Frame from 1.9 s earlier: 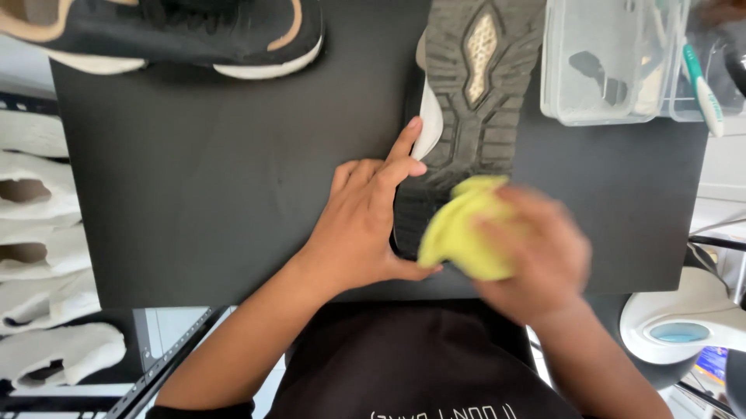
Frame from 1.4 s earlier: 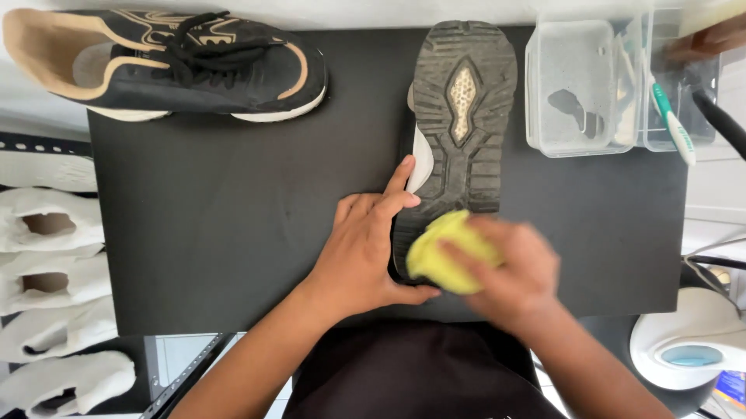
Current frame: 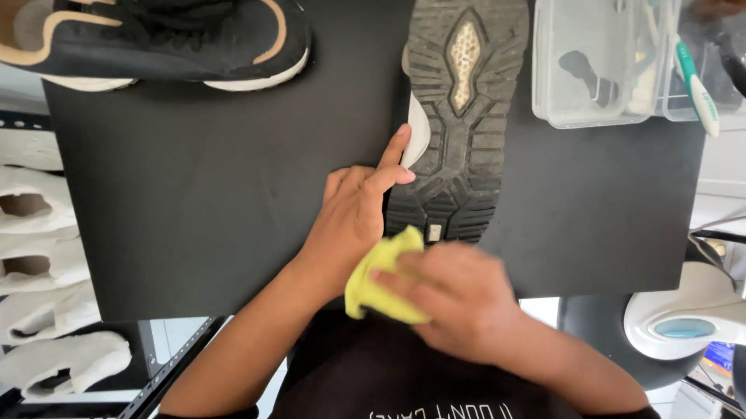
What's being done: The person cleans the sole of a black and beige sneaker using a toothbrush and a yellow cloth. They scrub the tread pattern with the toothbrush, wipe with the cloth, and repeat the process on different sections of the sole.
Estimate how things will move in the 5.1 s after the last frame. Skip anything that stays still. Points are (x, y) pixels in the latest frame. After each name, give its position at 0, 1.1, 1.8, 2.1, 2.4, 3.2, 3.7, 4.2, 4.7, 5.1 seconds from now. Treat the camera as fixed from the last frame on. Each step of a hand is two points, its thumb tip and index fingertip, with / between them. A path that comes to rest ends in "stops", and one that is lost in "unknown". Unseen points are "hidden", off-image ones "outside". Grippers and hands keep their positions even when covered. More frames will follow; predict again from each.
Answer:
yellow cloth with black trim: (385, 277) (408, 286) (534, 211) (473, 197) (455, 223) (660, 199) (648, 189) (671, 177) (653, 166) (653, 166)
green and white toothbrush: (688, 68) (688, 68) (688, 68) (688, 68) (688, 68) (688, 68) (688, 68) (688, 68) (688, 68) (711, 114)
black and beige sneaker: (458, 122) (462, 132) (462, 129) (462, 123) (460, 126) (449, 130) stops
left hand: (392, 211)/(403, 184) (428, 268)/(411, 186) (421, 217)/(409, 186) (402, 197)/(415, 184) (402, 198)/(411, 184) (423, 224)/(404, 185) (423, 229)/(404, 186) stops
right hand: (396, 296)/(378, 278) (408, 310)/(403, 276) (556, 203)/(578, 198) (526, 222)/(554, 187) (464, 247)/(452, 228) (647, 206)/(653, 190) (691, 186)/(699, 173) (624, 182)/(658, 166) (652, 114)/(698, 132) outside/(732, 133)

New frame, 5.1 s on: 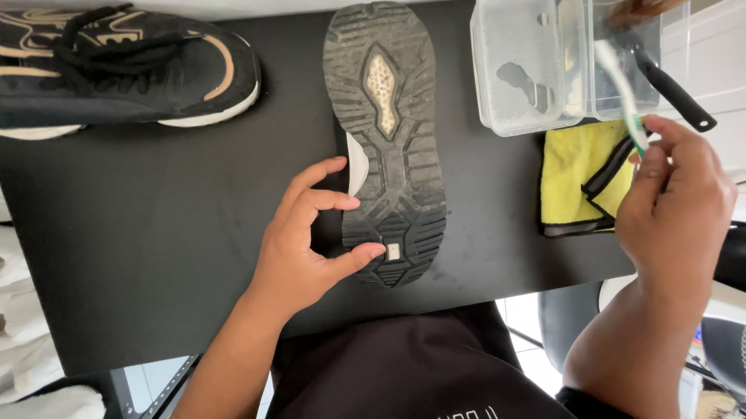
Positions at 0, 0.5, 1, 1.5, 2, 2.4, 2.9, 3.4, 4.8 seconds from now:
green and white toothbrush: (629, 111) (629, 120) (544, 117) (574, 124) (546, 137) (441, 215) (413, 221) (453, 195) (512, 195)
left hand: (379, 248)/(354, 205) (381, 250)/(348, 203) (394, 277)/(349, 204) (393, 276)/(350, 204) (395, 275)/(351, 206) (395, 265)/(348, 201) (394, 265)/(348, 202) (395, 263)/(354, 192) (396, 260)/(374, 188)
right hand: (666, 152)/(650, 125) (656, 164)/(644, 147) (557, 128)/(559, 124) (597, 156)/(594, 144) (556, 166)/(558, 152) (458, 220)/(462, 209) (431, 228)/(447, 225) (468, 203)/(483, 196) (526, 201)/(530, 196)

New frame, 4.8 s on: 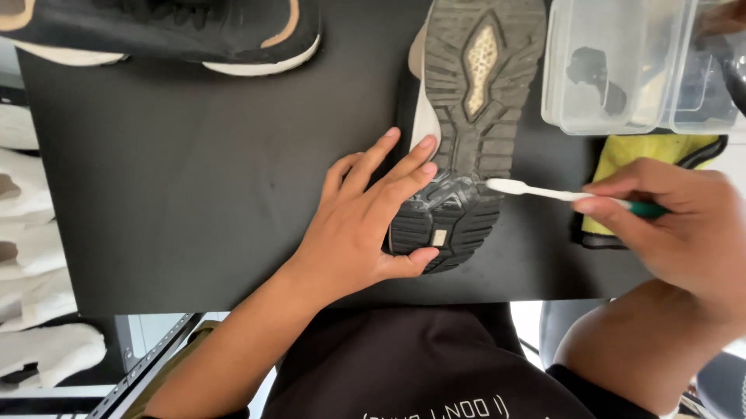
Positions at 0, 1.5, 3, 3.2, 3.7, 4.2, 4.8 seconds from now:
green and white toothbrush: (571, 197) (517, 191) (549, 211) (505, 210) (507, 187) (493, 175) (492, 191)
left hand: (436, 247)/(431, 169) (432, 257)/(422, 148) (433, 249)/(427, 160) (434, 249)/(425, 160) (433, 257)/(421, 152) (455, 278)/(417, 164) (456, 277)/(416, 166)
right hand: (582, 205)/(588, 200) (525, 201)/(531, 198) (563, 221)/(561, 217) (515, 217)/(518, 217) (517, 201)/(527, 202) (511, 189)/(523, 182) (504, 206)/(536, 212)

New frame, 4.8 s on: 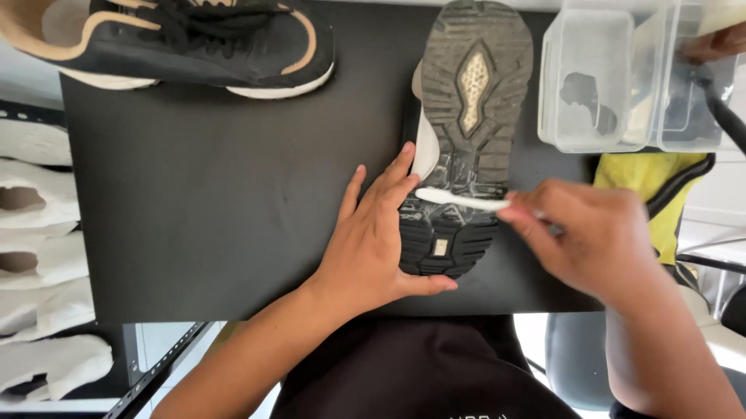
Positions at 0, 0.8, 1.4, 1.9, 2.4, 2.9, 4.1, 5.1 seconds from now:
green and white toothbrush: (490, 205) (536, 192) (731, 156) (711, 152) (648, 155) (614, 154) (552, 183) (542, 191)
right hand: (501, 218)/(532, 225) (565, 199)/(556, 203) (733, 184)/(743, 172) (719, 171)/(714, 169) (664, 180)/(659, 170) (635, 166)/(631, 165) (566, 191)/(558, 178) (559, 197)/(548, 189)

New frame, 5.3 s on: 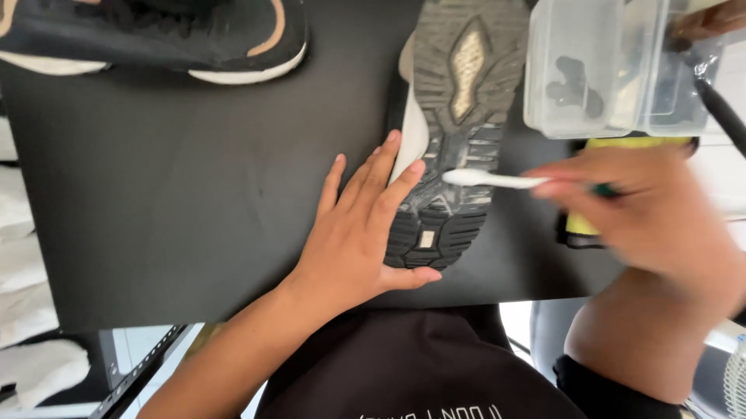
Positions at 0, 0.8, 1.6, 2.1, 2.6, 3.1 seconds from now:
green and white toothbrush: (527, 183) (485, 185) (502, 178) (526, 167) (568, 178) (563, 195)
left hand: (437, 280)/(418, 166) (441, 279)/(406, 160) (441, 280)/(405, 160) (440, 280)/(428, 170) (447, 263)/(422, 160) (445, 264)/(421, 159)
right hand: (547, 187)/(533, 180) (505, 192)/(496, 189) (521, 192)/(510, 171) (538, 176)/(531, 161) (580, 188)/(573, 165) (576, 203)/(565, 192)

